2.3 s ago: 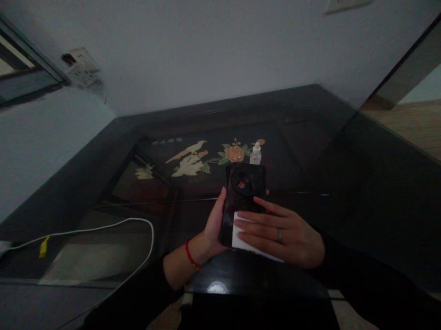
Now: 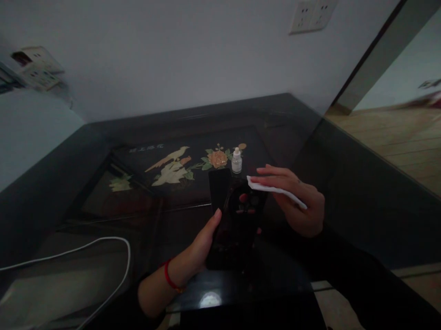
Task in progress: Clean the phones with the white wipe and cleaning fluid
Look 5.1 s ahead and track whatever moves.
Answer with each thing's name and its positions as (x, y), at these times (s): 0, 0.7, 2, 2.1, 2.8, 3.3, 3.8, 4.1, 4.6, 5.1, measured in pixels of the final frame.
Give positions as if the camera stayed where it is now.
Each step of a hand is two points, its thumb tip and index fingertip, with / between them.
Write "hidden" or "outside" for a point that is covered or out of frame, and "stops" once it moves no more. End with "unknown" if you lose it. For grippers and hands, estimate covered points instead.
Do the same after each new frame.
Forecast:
black phone case with charm strap: (236, 225) (239, 227) (237, 225) (240, 229) (234, 244) (228, 242) (221, 233) (218, 232) (221, 227) (228, 228)
white wipe: (275, 190) (272, 195) (288, 184) (295, 178) (257, 211) (245, 235) (246, 236) (264, 214) (264, 197) (278, 192)
left hand: (221, 208)/(253, 216) (226, 210)/(257, 220) (219, 208)/(255, 210) (222, 209)/(257, 214) (227, 218)/(246, 203) (225, 204)/(243, 199) (210, 195)/(245, 203) (209, 195)/(247, 206) (207, 196)/(242, 206) (211, 200)/(249, 206)
right hand: (272, 190)/(258, 182) (271, 195)/(255, 193) (282, 183)/(270, 176) (287, 179)/(276, 172) (262, 216)/(245, 206) (249, 232)/(241, 232) (249, 234)/(243, 236) (267, 214)/(251, 209) (265, 200)/(247, 191) (272, 195)/(259, 186)

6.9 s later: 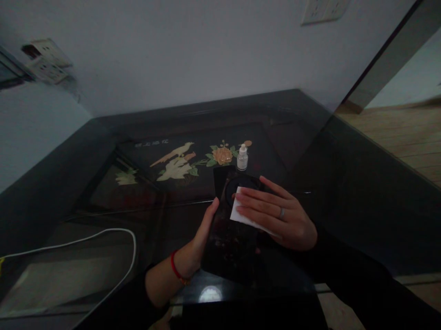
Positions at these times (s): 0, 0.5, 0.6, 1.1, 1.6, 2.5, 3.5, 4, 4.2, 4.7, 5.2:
black phone case with charm strap: (232, 229) (230, 224) (228, 225) (225, 221) (237, 235) (224, 223) (235, 236) (234, 227) (231, 225) (225, 222) (222, 219)
white wipe: (247, 212) (258, 193) (255, 197) (254, 200) (256, 199) (258, 203) (241, 213) (255, 194) (243, 209) (266, 188) (246, 211)
left hand: (220, 198)/(254, 209) (218, 196)/(251, 210) (217, 195)/(249, 203) (214, 192)/(246, 192) (226, 206)/(259, 229) (213, 194)/(248, 207) (221, 204)/(250, 212) (221, 199)/(255, 215) unknown
right hand: (260, 216)/(240, 207) (265, 203)/(246, 193) (264, 207)/(245, 197) (264, 210)/(244, 200) (268, 206)/(247, 193) (267, 211)/(250, 200) (253, 225)/(232, 213) (263, 199)/(245, 189) (251, 218)/(233, 208) (274, 193)/(254, 179) (256, 218)/(237, 208)

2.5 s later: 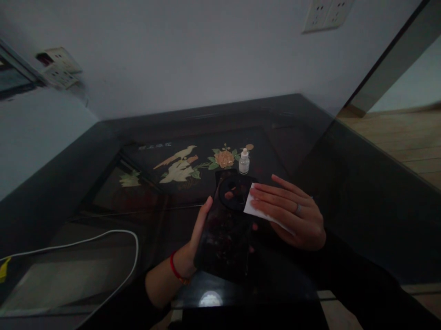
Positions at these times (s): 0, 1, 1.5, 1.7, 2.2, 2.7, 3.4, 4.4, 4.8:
black phone case with charm strap: (227, 225) (237, 240) (236, 230) (233, 228) (227, 225) (224, 222) (210, 198) (195, 184) (194, 192)
white wipe: (260, 206) (243, 217) (257, 197) (245, 212) (268, 192) (248, 214) (273, 173) (262, 182) (250, 189)
left hand: (215, 197)/(250, 210) (223, 207)/(252, 216) (224, 202)/(257, 219) unknown
right hand: (269, 214)/(252, 204) (255, 229)/(234, 216) (266, 202)/(247, 192) (253, 221)/(235, 211) (276, 197)/(256, 182) (258, 221)/(239, 211) (275, 176)/(262, 167) (261, 181)/(254, 178) (249, 184)/(245, 184)

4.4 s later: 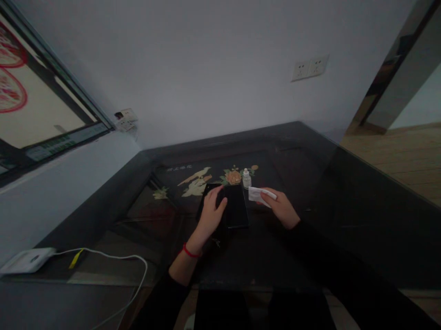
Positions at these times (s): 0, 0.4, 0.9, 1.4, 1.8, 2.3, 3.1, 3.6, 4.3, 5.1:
blue smartphone: (236, 205) (236, 205) (233, 205) (243, 214) (244, 217) (244, 213) (243, 216) (245, 215) (241, 209) (243, 212)
white wipe: (260, 195) (252, 201) (256, 200) (267, 180) (248, 199) (250, 195) (243, 206) (251, 197) (255, 194) (244, 209)
left hand: (225, 199)/(223, 187) (229, 202)/(223, 192) (227, 193)/(238, 190) (236, 208)/(239, 198) (235, 206)/(241, 198) (235, 206)/(241, 197) (230, 203)/(244, 199) (231, 203)/(245, 198) (227, 201)/(237, 193) (226, 203)/(239, 196)
right hand: (259, 194)/(254, 192) (251, 197)/(248, 197) (254, 195)/(252, 197) (266, 182)/(261, 178) (254, 201)/(240, 192) (254, 201)/(240, 189) (252, 208)/(237, 199) (253, 204)/(239, 193) (259, 199)/(247, 188) (249, 215)/(236, 206)

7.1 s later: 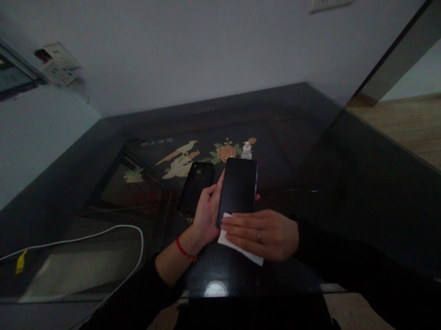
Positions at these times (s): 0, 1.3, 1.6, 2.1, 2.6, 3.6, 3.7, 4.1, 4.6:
blue smartphone: (238, 193) (233, 193) (235, 195) (233, 191) (229, 189) (231, 190) (232, 191) (232, 191) (223, 185)
white wipe: (238, 242) (251, 190) (247, 204) (243, 231) (247, 221) (239, 265) (244, 228) (248, 207) (248, 224)
left hand: (220, 184)/(229, 171) (217, 181)/(226, 167) (218, 182)/(225, 169) (213, 181)/(224, 167) (212, 177)/(220, 164) (214, 178)/(220, 165) (214, 179)/(219, 165) (214, 180)/(220, 165) (206, 175)/(215, 162)
right hand: (245, 244)/(229, 237) (255, 201)/(240, 188) (254, 211)/(238, 199) (255, 226)/(236, 222) (253, 229)/(234, 220) (242, 264)/(229, 257) (252, 232)/(233, 224) (254, 213)/(237, 202) (255, 227)/(236, 217)

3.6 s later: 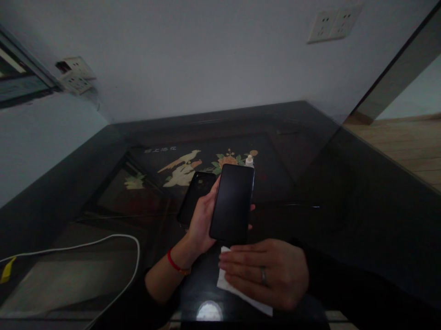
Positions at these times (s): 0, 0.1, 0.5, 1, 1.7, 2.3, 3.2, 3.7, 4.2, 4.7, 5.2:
blue smartphone: (232, 203) (234, 203) (233, 204) (225, 197) (226, 199) (229, 200) (233, 212) (234, 222) (246, 227) (249, 236) (249, 232)
white wipe: (240, 285) (246, 245) (250, 221) (250, 240) (248, 227) (246, 241) (265, 206) (269, 198) (270, 188) (255, 210) (259, 199)
left hand: (217, 190)/(222, 176) (216, 191)/(221, 177) (216, 192)/(223, 176) (209, 186)/(218, 174) (207, 188)/(221, 175) (211, 189)/(222, 177) (223, 194)/(234, 186) (220, 196)/(247, 206) (228, 203)/(248, 198) (233, 208)/(249, 200) (234, 207)/(249, 197)
right hand: (243, 284)/(229, 275) (254, 249)/(234, 239) (256, 228)/(239, 216) (257, 243)/(238, 232) (258, 233)/(237, 220) (255, 246)/(234, 237) (266, 195)/(258, 199) (270, 188)/(258, 191) (269, 190)/(256, 178) (261, 216)/(246, 200) (262, 210)/(246, 196)

